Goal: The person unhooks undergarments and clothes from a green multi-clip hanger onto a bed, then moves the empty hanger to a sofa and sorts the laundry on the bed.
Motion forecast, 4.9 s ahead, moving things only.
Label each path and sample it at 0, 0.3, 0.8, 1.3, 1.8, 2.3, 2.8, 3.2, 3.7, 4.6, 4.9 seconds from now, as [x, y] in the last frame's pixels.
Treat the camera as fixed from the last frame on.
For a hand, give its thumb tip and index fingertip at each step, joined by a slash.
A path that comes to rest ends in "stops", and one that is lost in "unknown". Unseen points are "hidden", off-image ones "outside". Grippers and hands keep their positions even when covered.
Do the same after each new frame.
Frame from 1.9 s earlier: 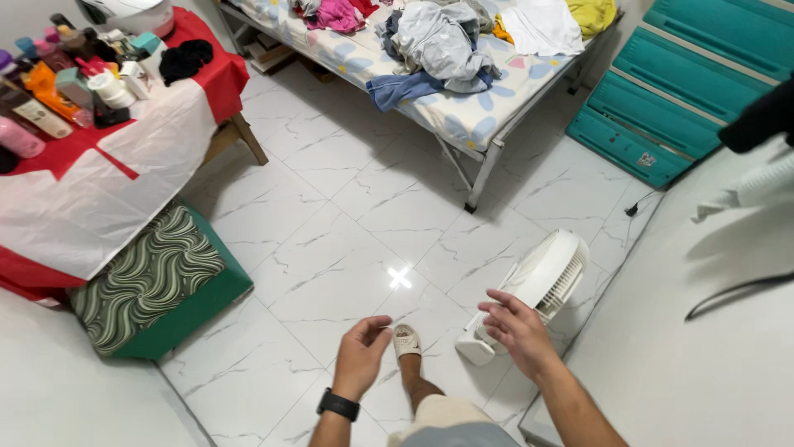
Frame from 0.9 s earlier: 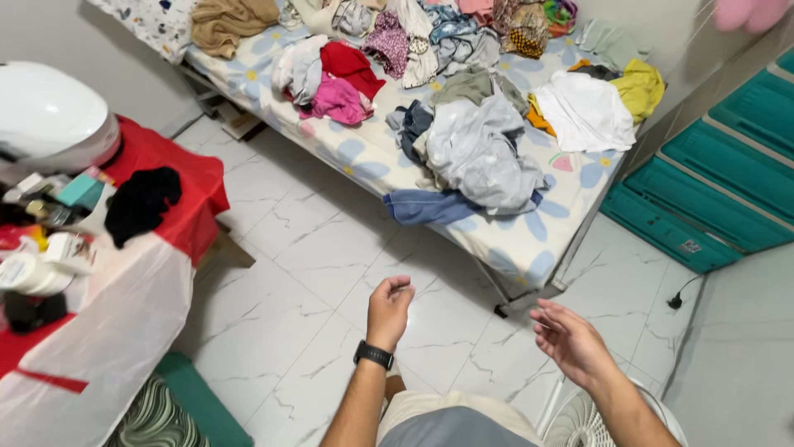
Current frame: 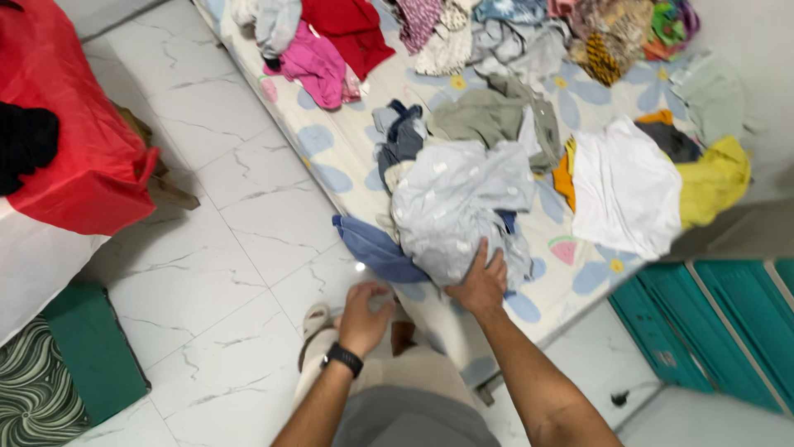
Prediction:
light gray patterned garment: [457, 205] [455, 205] [463, 208] [483, 241] [511, 271] [499, 240] [532, 250] [543, 219] stops
blue denim garment: [375, 248] [375, 248] [380, 229] [418, 194] [467, 141] [467, 141] hidden hidden hidden hidden hidden
cream garment: [397, 184] [397, 184] [397, 184] [436, 184] [495, 243] stops
dark blue jeans: [399, 137] [399, 137] [399, 137] [399, 137] [399, 137] [409, 147] [418, 226] [428, 214] stops
bundle of red, pink and white clothes: [316, 43] [316, 43] [316, 43] [316, 43] [316, 43] [316, 43] [316, 43] [316, 43] [316, 43] [321, 26] [330, 56]
left hand: [389, 304]/[383, 292] [392, 313]/[386, 305] [408, 236]/[384, 234] [443, 249]/[439, 236] [432, 190]/[400, 187] [417, 179]/[410, 154] [427, 260]/[421, 234] [322, 238]/[310, 222] [223, 107]/[217, 100] [288, 14]/[300, 7] [309, 29]/[326, 41]
right hand: [444, 292]/[489, 239] [449, 265]/[480, 223] [458, 265]/[487, 223] [468, 310]/[479, 303] [509, 281]/[543, 271] [490, 266]/[503, 253] [516, 288]/[543, 271] [406, 170]/[428, 130] [338, 102]/[352, 94] [349, 39]/[346, 72] [360, 91]/[355, 113]

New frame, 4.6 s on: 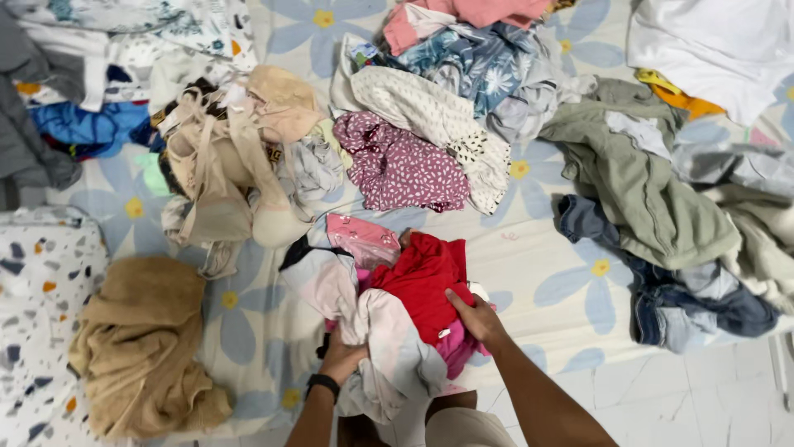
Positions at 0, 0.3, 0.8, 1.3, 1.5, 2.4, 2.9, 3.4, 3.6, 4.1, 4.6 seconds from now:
bundle of red, pink and white clothes: [397, 310] [448, 320] [466, 322] [475, 317] stops
beige padded bra: [248, 214] [248, 214] [248, 214] [248, 214] [248, 214] [248, 214] [270, 232] [309, 256] [322, 274] [293, 268] [265, 231]
tan padded bra: [213, 159] [213, 159] [213, 159] [213, 159] [213, 159] [245, 174] [205, 186] [208, 251] [211, 259] [248, 232] [350, 279]
peach bra: [283, 102] [283, 102] [283, 102] [283, 102] [283, 102] [283, 102] [283, 102] [283, 102] [283, 102] [283, 102] [266, 127]
left hand: [373, 346]/[345, 316] [427, 341]/[414, 310] [387, 302]/[380, 293] [368, 314]/[357, 260] [366, 306]/[355, 260] [232, 196]/[188, 160] [119, 187]/[125, 195] [69, 218]/[54, 213] [45, 189]/[70, 209] [203, 291]/[204, 263] [254, 209]/[251, 191]
right hand: [449, 294]/[458, 302] [520, 309]/[513, 313] [437, 253]/[457, 226] [444, 130]/[439, 127] [441, 135]/[454, 128] [307, 222]/[316, 217] [316, 206]/[304, 207] [363, 240]/[332, 228] [348, 243]/[337, 254] [308, 243]/[275, 238] [321, 238]/[328, 231]

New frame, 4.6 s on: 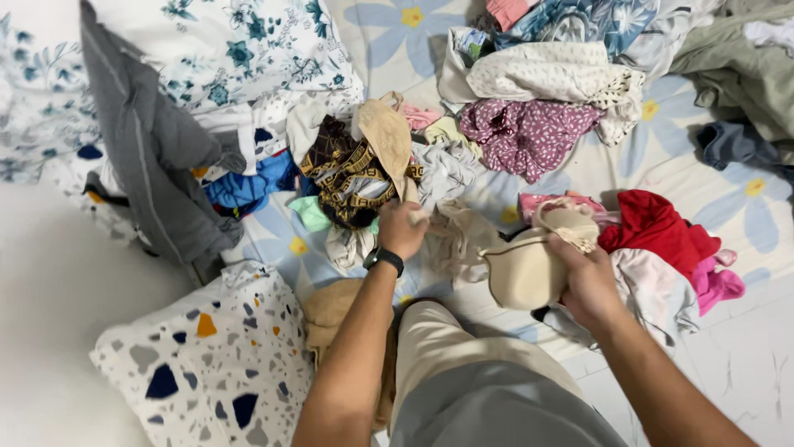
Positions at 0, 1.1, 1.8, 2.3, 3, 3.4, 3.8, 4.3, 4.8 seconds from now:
beige padded bra: [462, 242] [460, 147] [389, 65] stops
tan padded bra: [536, 263] [462, 123] [397, 69] stops
peach bra: [390, 143] [439, 160] [352, 65] stops
black briefs with gold pattern: [350, 189] [350, 189] [370, 184] [314, 202] [305, 189] stops
mint green underwear: [309, 212] [309, 212] [309, 212] [317, 225] [330, 243] [334, 250] stops
white shirt with pink print: [447, 171] [447, 171] [447, 171] [447, 171] [447, 171] [420, 182] [465, 252] [541, 228] [569, 192]
left hand: [428, 224]/[419, 209] [443, 224]/[426, 194] [368, 206]/[352, 188] [321, 246]/[313, 246] [383, 242]/[362, 228] [385, 235]/[379, 230] [430, 235]/[443, 222] [380, 229]/[371, 224] [393, 195]/[408, 163]
right hand: [553, 241]/[545, 231] [459, 144]/[461, 102] [445, 252]/[463, 226] [518, 309]/[521, 297] [453, 229]/[453, 227] [429, 202]/[423, 187] [518, 263]/[488, 261] [758, 217]/[736, 210] outside

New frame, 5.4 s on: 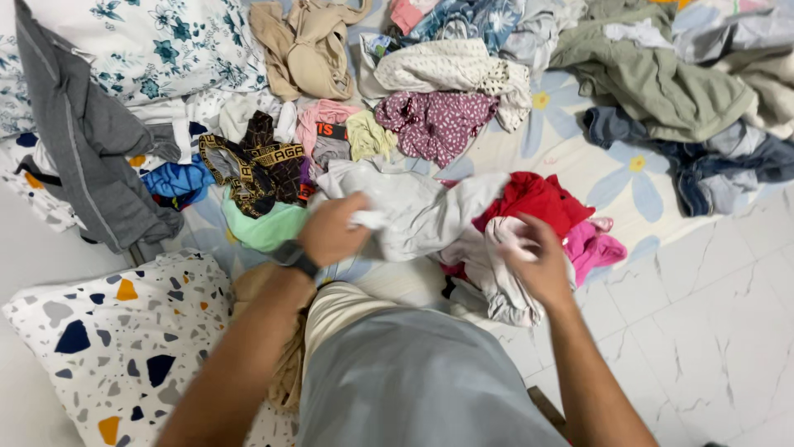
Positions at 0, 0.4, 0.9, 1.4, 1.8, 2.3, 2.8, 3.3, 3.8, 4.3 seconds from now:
brown briefs with gold waistband: [275, 155] [275, 155] [275, 155] [275, 155] [275, 155] [275, 155] [275, 155] [263, 137] [192, 209] [172, 191]
mint green underwear: [263, 226] [263, 226] [263, 226] [263, 226] [263, 226] [263, 226] [271, 229] [278, 236] stops
white shirt with pink print: [416, 209] [420, 213] [436, 91] [532, 93] [507, 206] [507, 224] stops
pale yellow underwear: [370, 134] [370, 134] [370, 134] [370, 134] [370, 134] [370, 134] [370, 134] [360, 198] [320, 191] [320, 191]
gray briefs with orange lettering: [330, 143] [330, 143] [330, 143] [330, 143] [330, 143] [330, 143] [330, 143] [330, 143] [326, 142] [340, 170]
left hand: [367, 222]/[370, 212] [375, 183]/[381, 173] outside/[277, 5] [358, 78]/[376, 41] [409, 298]/[413, 284] [322, 226]/[316, 218] [288, 253]/[283, 235] [298, 167]/[277, 128] [198, 202]/[185, 203] [327, 206]/[319, 199]
right hand: [502, 251]/[521, 217] [488, 181]/[486, 171] [577, 130]/[600, 82] [749, 112]/[741, 68] [559, 313]/[560, 286] [408, 264]/[409, 245] [348, 182]/[354, 156] [362, 239]/[371, 232] [327, 149]/[336, 125] [353, 173]/[359, 167]

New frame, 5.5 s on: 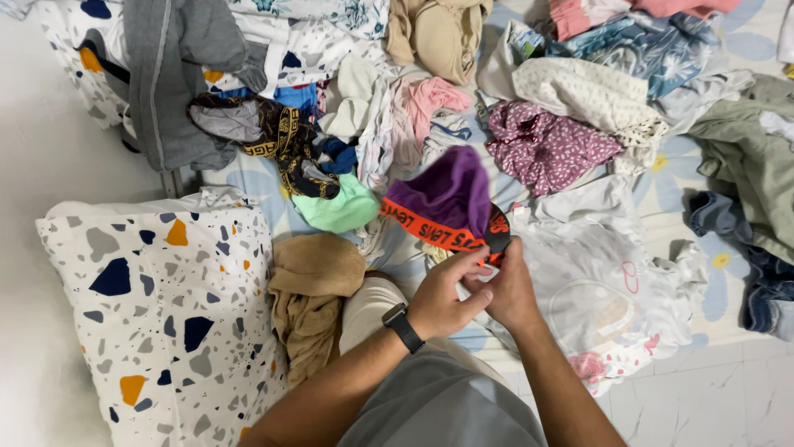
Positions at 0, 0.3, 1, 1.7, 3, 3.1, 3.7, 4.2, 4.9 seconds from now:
mint green underwear: [337, 207] [337, 207] [337, 207] [337, 207] [337, 207] [337, 207] [337, 195] [420, 233] [429, 236]
pale yellow underwear: [428, 194] [428, 194] [444, 205] [455, 97] stops
gray briefs with orange lettering: [494, 233] [495, 247] [509, 287] [500, 288] [454, 251] stops
purple briefs with orange waistband: [442, 201] [479, 224] [510, 256] [509, 254] [443, 233] stops
navy blue underwear: [336, 155] [336, 155] [336, 155] [336, 155] [480, 225] [489, 229] [463, 216] [462, 233] [492, 234]
off-white cloth: [351, 97] [351, 97] [351, 97] [351, 97] [396, 153] [421, 204] [367, 226] [429, 263] [449, 272]
white printed underwear: [376, 139] [376, 139] [376, 139] [376, 139] [428, 167] [441, 186] [429, 188] stops
left hand: [484, 292]/[485, 249] [420, 225]/[418, 207] [422, 224]/[430, 218] [429, 153]/[436, 122] [419, 195]/[425, 188] [443, 242]/[447, 234] [342, 220]/[331, 220] [438, 277]/[428, 263] [417, 250]/[406, 238]
right hand: [468, 275]/[492, 249] [520, 241]/[526, 233] [567, 302]/[559, 281] [552, 308]/[548, 279] [475, 222]/[470, 220] [482, 220]/[478, 219] [454, 212]/[452, 217] [442, 254]/[438, 239] [459, 274]/[469, 246]

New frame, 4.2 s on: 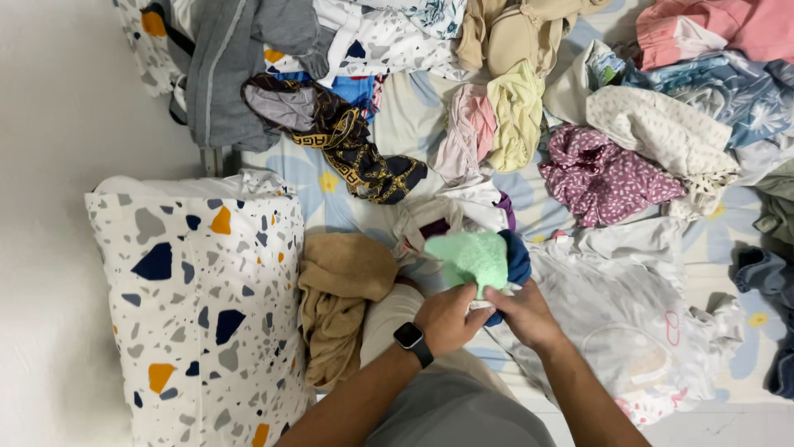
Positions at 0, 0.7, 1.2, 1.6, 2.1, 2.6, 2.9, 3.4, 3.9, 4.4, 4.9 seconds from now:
brown briefs with gold waistband: [298, 109] [298, 109] [298, 109] [298, 109] [299, 112] [362, 184] [349, 216] [326, 155] [328, 135] stops
mint green underwear: [471, 256] [492, 269] [442, 247] [396, 134] [380, 79] stops
purple briefs with orange waistband: [502, 211] [502, 211] [502, 211] [502, 211] [502, 211] [502, 211] [502, 211] [502, 211] [502, 211] [489, 232] [508, 249]
navy blue underwear: [512, 261] [562, 284] [549, 262] [587, 268] [544, 289] [512, 270] [515, 283] [521, 276] [372, 197] [351, 163] [351, 163]
off-white cloth: [478, 291] [505, 306] [478, 286] [432, 151] [417, 106] stops
left hand: [488, 308]/[478, 291] [483, 286]/[472, 270] [463, 326]/[450, 289] [416, 152]/[405, 133] [358, 173]/[345, 147] [347, 193]/[349, 183] [286, 207]/[306, 202] [387, 244]/[387, 200] [380, 231]/[347, 199] [422, 287]/[408, 255] [454, 298]/[445, 275]
right hand: [495, 283]/[489, 265] [527, 320]/[541, 291] [533, 271]/[542, 258] [574, 262]/[579, 257] [532, 295]/[535, 291] [514, 277]/[514, 283] [524, 295]/[535, 280] [524, 283]/[520, 276] [514, 276]/[516, 268] [480, 268]/[499, 258] [529, 281]/[531, 278]

